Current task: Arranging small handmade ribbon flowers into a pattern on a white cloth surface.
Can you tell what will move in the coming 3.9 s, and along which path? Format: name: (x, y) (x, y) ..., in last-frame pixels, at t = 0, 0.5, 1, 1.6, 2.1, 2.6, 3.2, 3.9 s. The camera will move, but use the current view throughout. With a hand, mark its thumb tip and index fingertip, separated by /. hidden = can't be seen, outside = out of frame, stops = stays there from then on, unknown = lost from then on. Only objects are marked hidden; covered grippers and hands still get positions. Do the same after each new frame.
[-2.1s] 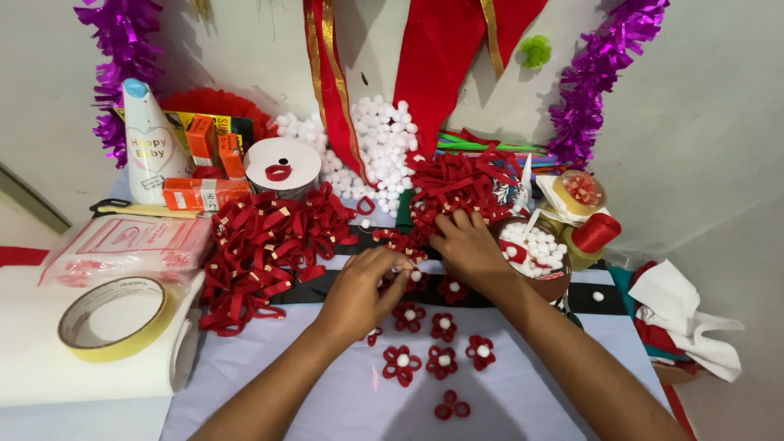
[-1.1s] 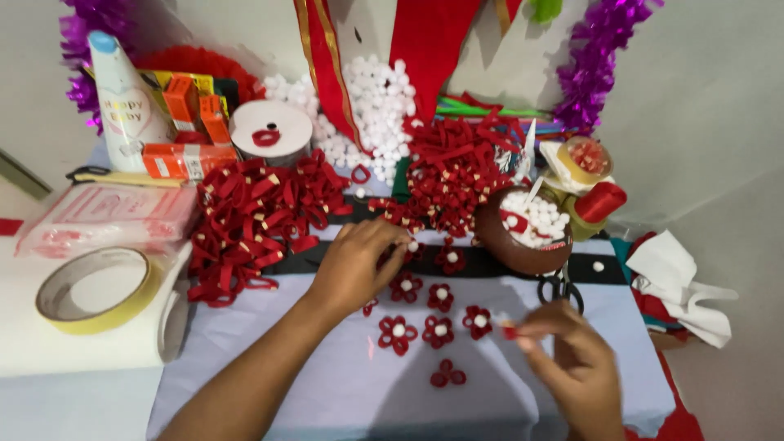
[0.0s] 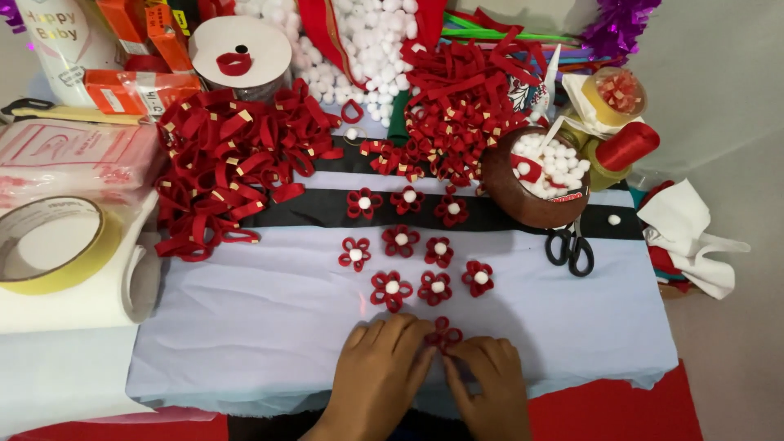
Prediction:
left hand: (431, 346)/(430, 328) (434, 346)/(433, 328) (389, 354)/(395, 338) (324, 333)/(322, 333) (310, 323)/(303, 318) (311, 322)/(307, 317) (314, 321)/(313, 315) (315, 320)/(315, 314)
right hand: (447, 358)/(449, 351) (452, 359)/(454, 342) (614, 313)/(608, 310) (507, 210)/(502, 209) (457, 162)/(449, 167) (428, 166)/(433, 159) (451, 159)/(451, 164) (477, 166)/(479, 171)

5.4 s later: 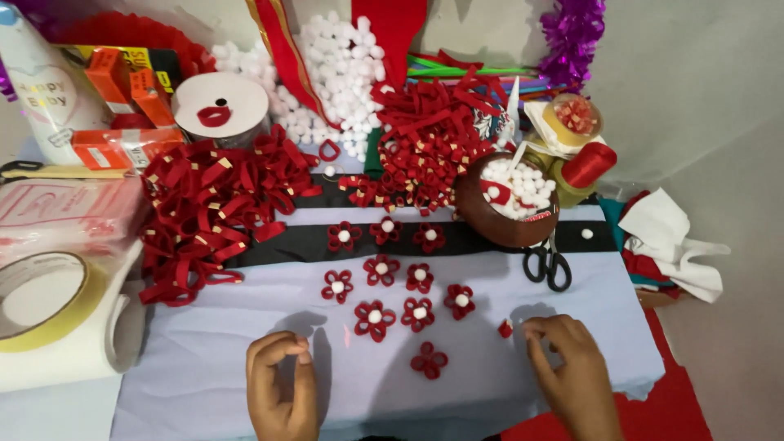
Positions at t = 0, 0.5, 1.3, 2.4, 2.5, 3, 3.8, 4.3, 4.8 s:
small red ribbon loop: (505, 328) (520, 334) (459, 395) (451, 401) (449, 399) (452, 397) (450, 345) (442, 361) (436, 360)
left hand: (300, 353)/(305, 350) (305, 354)/(311, 349) (436, 401)/(435, 387) (429, 394)/(428, 403) (431, 393)/(433, 403) (433, 396)/(432, 396) (416, 376)/(409, 371) (414, 371)/(412, 374) (425, 382)/(415, 361)
right hand: (530, 335)/(523, 329) (514, 335)/(514, 326) (470, 405)/(466, 387) (461, 407)/(460, 390) (462, 405)/(459, 394) (459, 406)/(451, 410) (461, 355)/(448, 345) (450, 371)/(446, 366) (445, 372)/(437, 364)

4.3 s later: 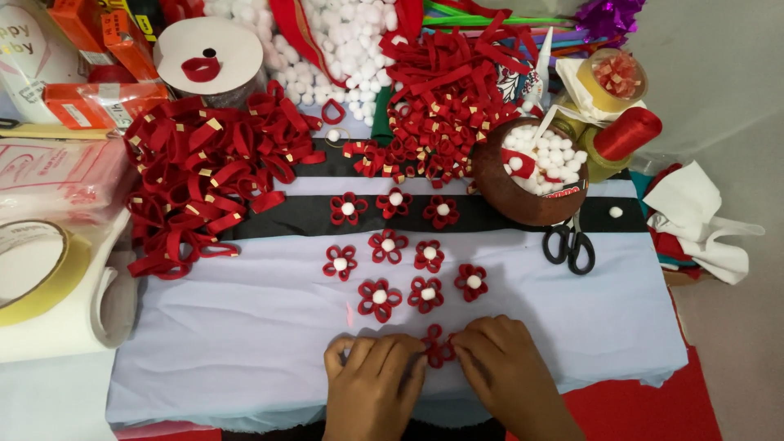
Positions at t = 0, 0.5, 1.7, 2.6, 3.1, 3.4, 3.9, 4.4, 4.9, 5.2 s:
white pom-pom: hidden hidden hidden hidden hidden hidden hidden hidden (556, 227) (452, 367)
left hand: (421, 352)/(419, 353) (432, 362)/(423, 340) (444, 360)/(428, 319) (452, 373)/(410, 310) (445, 358)/(407, 315) (442, 351)/(408, 315) (440, 350)/(407, 314) (440, 355)/(407, 315) (434, 357)/(404, 322) (439, 396)/(426, 365)
right hand: (458, 350)/(455, 345) (453, 351)/(445, 342) (472, 348)/(463, 336) (500, 327)/(490, 309) (559, 153)/(557, 148) (555, 145)/(556, 150) (570, 147)/(563, 144) (563, 152)/(562, 149) (612, 218)/(579, 217) (461, 377)/(459, 367)

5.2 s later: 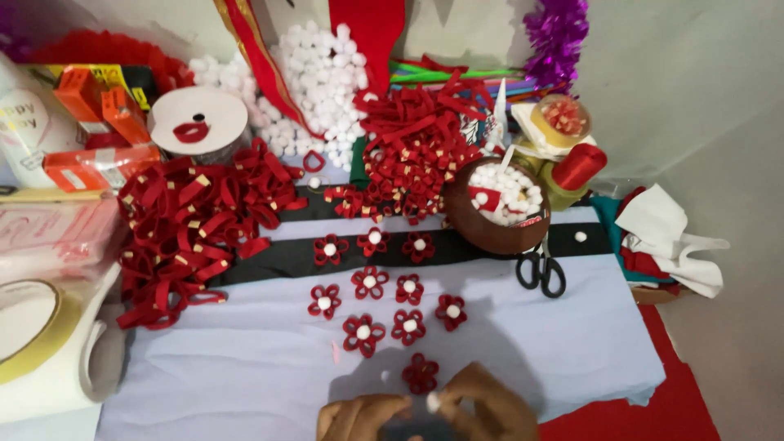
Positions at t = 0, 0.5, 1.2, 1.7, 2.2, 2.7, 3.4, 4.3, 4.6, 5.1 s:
white pom-pom: (432, 401) (429, 388) (425, 374) stops
left hand: (420, 430)/(410, 401) (415, 434)/(421, 433) (425, 391)/(408, 355) (423, 392)/(408, 357) (423, 396)/(407, 363) (422, 393)/(408, 362) (422, 390)/(407, 362) (431, 396)/(426, 367) (414, 420)/(387, 377) (263, 347)/(261, 334)
right hand: (442, 410)/(440, 400) outside/(446, 439) (429, 377)/(428, 369) (428, 381)/(428, 365) (447, 383)/(423, 365) (446, 380)/(427, 362) (457, 379)/(432, 362) (477, 366)/(458, 350) (479, 364)/(462, 351) (489, 354)/(477, 337)

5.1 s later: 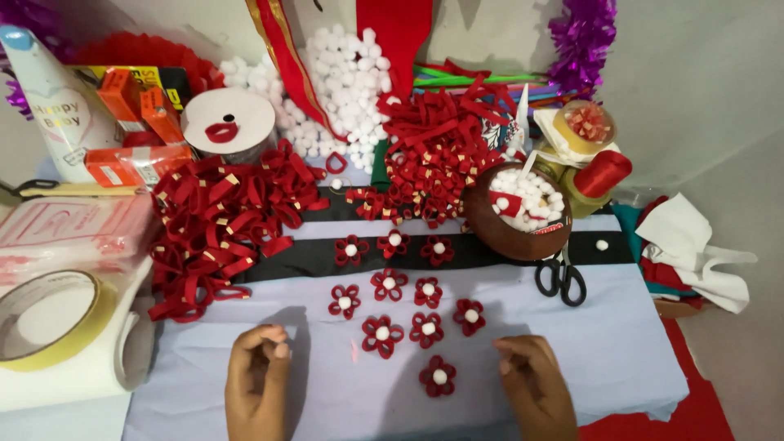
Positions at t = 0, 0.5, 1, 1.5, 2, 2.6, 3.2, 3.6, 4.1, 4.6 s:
small red ribbon loop: hidden hidden hidden hidden hidden (462, 204) (476, 356) (470, 362) (477, 366) (477, 368)
left hand: (282, 347)/(280, 334) (278, 352)/(276, 346) (281, 350)/(281, 345) stops
right hand: (506, 362)/(493, 345) (459, 214)/(441, 217) (446, 209)/(419, 207) (460, 191)/(445, 181) (439, 199)/(443, 187) (464, 206)/(461, 209) (478, 364)/(480, 361) (496, 375)/(473, 365) (482, 375)/(474, 367) (482, 383)/(481, 359)

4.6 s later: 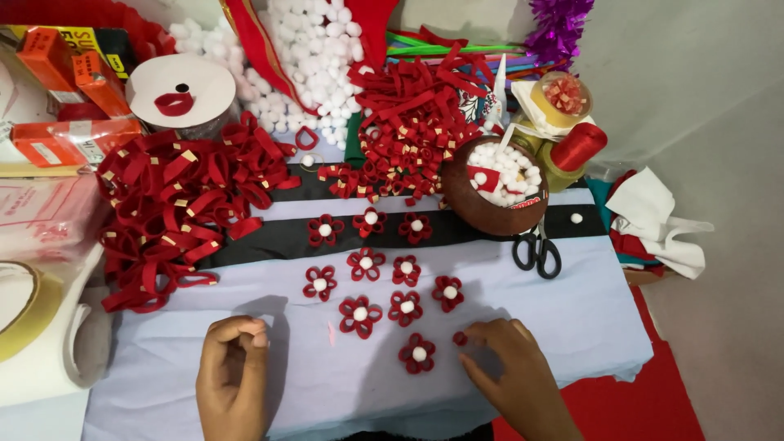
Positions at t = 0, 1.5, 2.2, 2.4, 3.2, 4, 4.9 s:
right hand: (462, 357)/(461, 333) (477, 226)/(469, 213) (434, 190)/(426, 200) (437, 193)/(423, 197) (412, 180)/(409, 183) (415, 201)/(413, 198) (390, 192)/(386, 190)

